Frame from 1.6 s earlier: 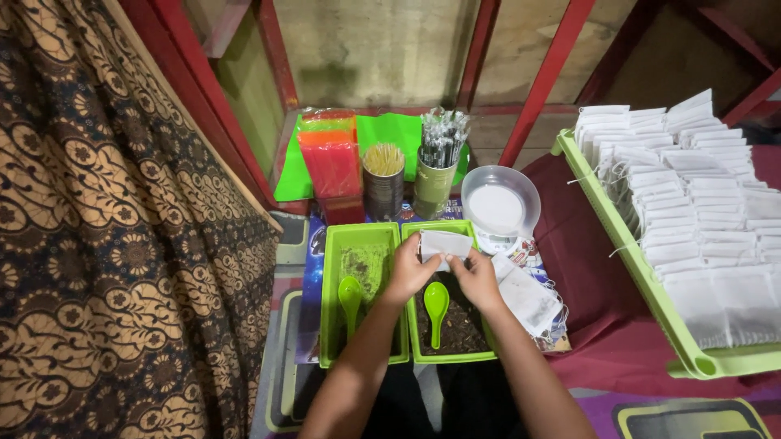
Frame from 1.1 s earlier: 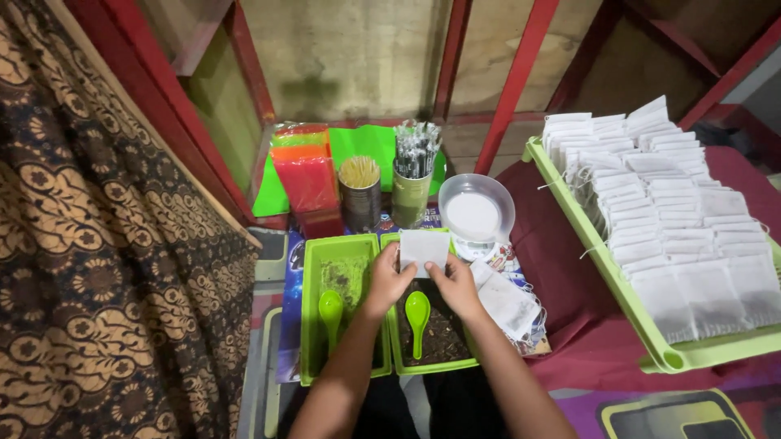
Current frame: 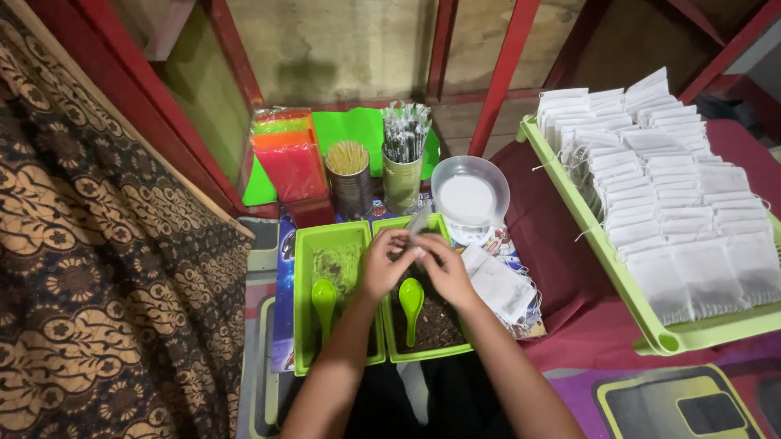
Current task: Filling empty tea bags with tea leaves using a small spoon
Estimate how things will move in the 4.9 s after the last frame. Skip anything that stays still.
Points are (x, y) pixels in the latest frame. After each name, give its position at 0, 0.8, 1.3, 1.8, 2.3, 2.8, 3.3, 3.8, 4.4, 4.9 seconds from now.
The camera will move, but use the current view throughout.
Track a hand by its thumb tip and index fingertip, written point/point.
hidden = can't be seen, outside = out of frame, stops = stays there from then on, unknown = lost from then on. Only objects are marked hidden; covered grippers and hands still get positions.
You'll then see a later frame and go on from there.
white tea bag: (417, 227) (415, 236) (474, 192) (472, 192) (472, 192) (460, 190) (460, 196) (459, 196) (421, 250) (410, 244)
left hand: (424, 250)/(411, 235) (392, 237)/(401, 234) (396, 240)/(401, 234) (402, 240)/(403, 232) (405, 241)/(406, 233) (407, 245)/(407, 240) (406, 245)/(406, 239) (406, 244)/(407, 239) (409, 241)/(406, 223) (402, 240)/(403, 238)
right hand: (420, 251)/(411, 238) (429, 243)/(432, 235) (467, 209)/(498, 189) (410, 259)/(407, 238) (412, 259)/(408, 239) (473, 194)/(476, 174) (488, 191)/(488, 182) (484, 190)/(482, 190) (426, 228)/(418, 231) (417, 239)/(419, 234)

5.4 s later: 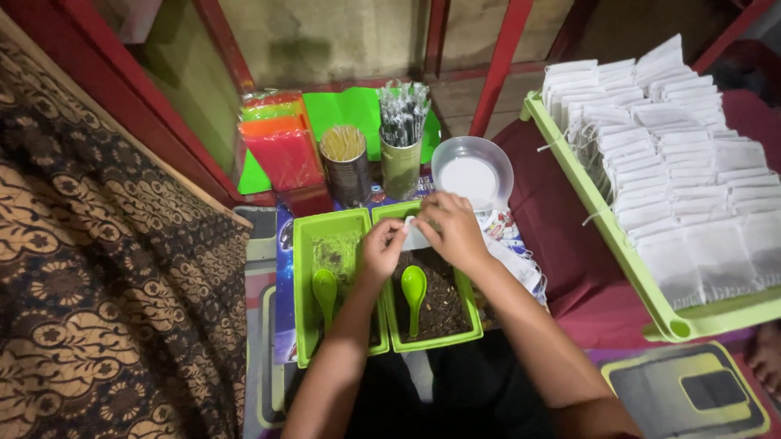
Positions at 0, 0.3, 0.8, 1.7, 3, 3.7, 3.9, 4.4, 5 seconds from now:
white tea bag: (415, 235) (416, 227) (423, 208) (426, 234) outside (770, 237) (777, 243) stops
left hand: (404, 231)/(407, 231) (401, 226)/(404, 226) (437, 253)/(410, 209) (398, 225)/(403, 225) (414, 224)/(417, 224) (406, 226)/(408, 226) (405, 224)/(406, 224) (400, 232)/(401, 228) (409, 228)/(413, 225)
right hand: (418, 224)/(422, 223) (420, 219)/(419, 210) (427, 213)/(431, 220) (444, 233)/(448, 227) outside (780, 256)/(779, 258) (722, 248)/(722, 222) (498, 301)/(497, 288) (517, 302)/(511, 291)

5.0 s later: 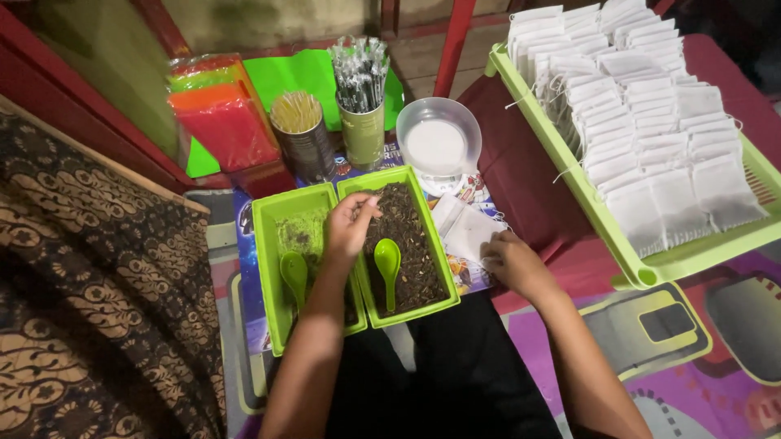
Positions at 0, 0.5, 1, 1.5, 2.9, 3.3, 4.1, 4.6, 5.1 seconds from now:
white tea bag: (472, 233) (440, 213) (405, 208) (398, 200) (387, 202) (387, 213) (367, 205) (359, 209) (362, 211)
green plastic spoon: (388, 267) (388, 267) (388, 267) (388, 267) (388, 267) (388, 267) (388, 265) (409, 208) (398, 224)
left hand: (373, 203)/(376, 199) (397, 222)/(382, 184) (391, 213)/(390, 209) (385, 209)/(385, 209) (403, 227)/(376, 175) (396, 229)/(388, 191) (389, 211)/(366, 186) (384, 208)/(356, 189) (383, 209)/(356, 193)
right hand: (488, 267)/(482, 256) (449, 225)/(440, 218) (426, 209)/(422, 184) (409, 205)/(408, 188) (403, 205)/(393, 204) (393, 212)/(390, 205) (406, 298)/(384, 288) (411, 215)/(405, 217) (401, 236)/(397, 241)

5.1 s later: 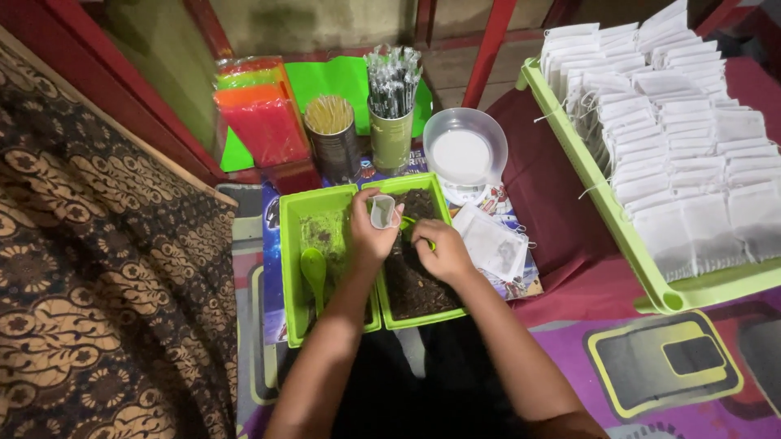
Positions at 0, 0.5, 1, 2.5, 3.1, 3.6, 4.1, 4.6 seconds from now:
green plastic spoon: (416, 229) (412, 243) (428, 241) (412, 244) (453, 206) (413, 207) (440, 223) (426, 238)
left hand: (403, 212)/(378, 194) (402, 212)/(375, 193) (404, 213)/(377, 191) (397, 204)/(369, 186) (414, 224)/(393, 200) (413, 228)/(395, 195) (409, 219)/(384, 194) (408, 212)/(382, 193)
right hand: (419, 240)/(414, 245) (421, 240)/(415, 252) (441, 234)/(431, 240) (417, 233)/(413, 224) (480, 195)/(484, 187) (425, 208)/(414, 204) (464, 223)/(454, 221) (437, 234)/(432, 234)

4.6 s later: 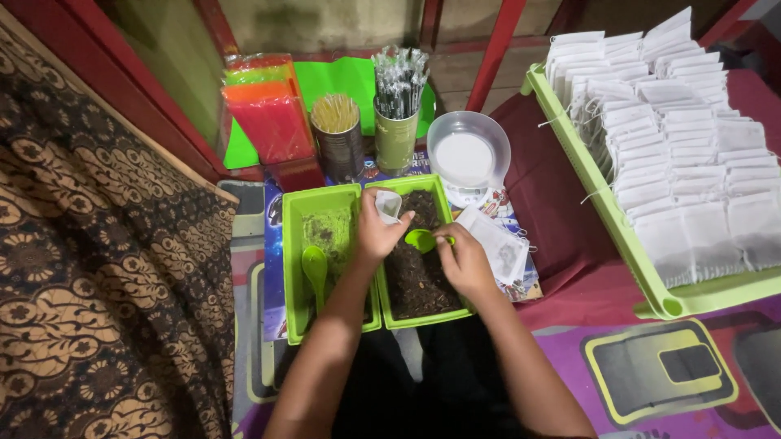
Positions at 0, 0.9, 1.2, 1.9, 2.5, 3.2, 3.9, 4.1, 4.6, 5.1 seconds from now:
green plastic spoon: (428, 240) (447, 226) (451, 208) (428, 208) (426, 270) (422, 294) (438, 250) (439, 228) (431, 214) (444, 210)
right hand: (439, 237)/(435, 237) (473, 223)/(462, 219) (487, 208)/(473, 206) (441, 231)/(433, 222) (444, 264)/(434, 261) (440, 285)/(431, 283) (457, 263)/(442, 260) (455, 254)/(437, 244) (441, 231)/(434, 223) (480, 214)/(464, 210)

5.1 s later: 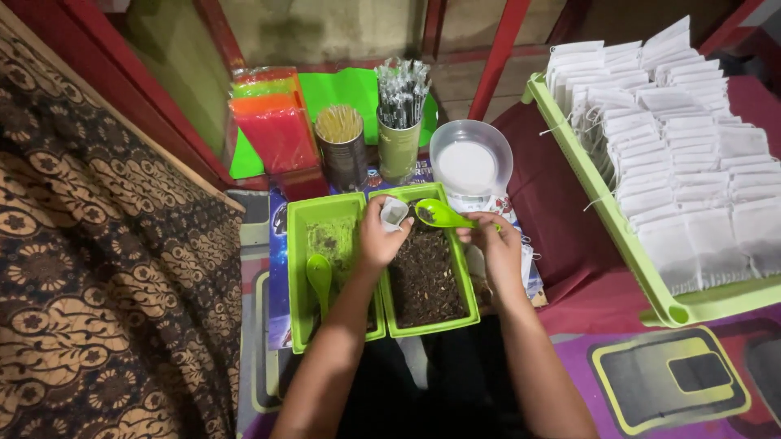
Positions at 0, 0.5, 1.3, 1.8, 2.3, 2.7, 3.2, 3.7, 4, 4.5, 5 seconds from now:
white tea bag: (393, 215) (394, 218) (390, 215) (389, 214) (395, 215) (395, 215) (394, 228) (396, 217) (404, 198) stops
green plastic spoon: (448, 217) (423, 210) (430, 207) (434, 219) (437, 203) (435, 206) (421, 249) stops
left hand: (414, 223)/(393, 202) (414, 228)/(392, 200) (411, 221)/(387, 204) (412, 220)/(386, 204) (415, 225)/(390, 202) (414, 224)/(391, 202) (378, 211)/(396, 206) (381, 210)/(395, 194) (413, 221)/(398, 211) (409, 223)/(390, 196) (404, 215)/(393, 199)
right hand: (483, 221)/(468, 217) (443, 232)/(429, 220) (444, 226)/(436, 212) (453, 226)/(443, 219) (473, 218)/(459, 206) (457, 235)/(445, 215) (436, 238)/(427, 238) (406, 223)/(403, 213) (416, 201)/(425, 204) (415, 197)/(419, 208) (416, 200)/(416, 206)

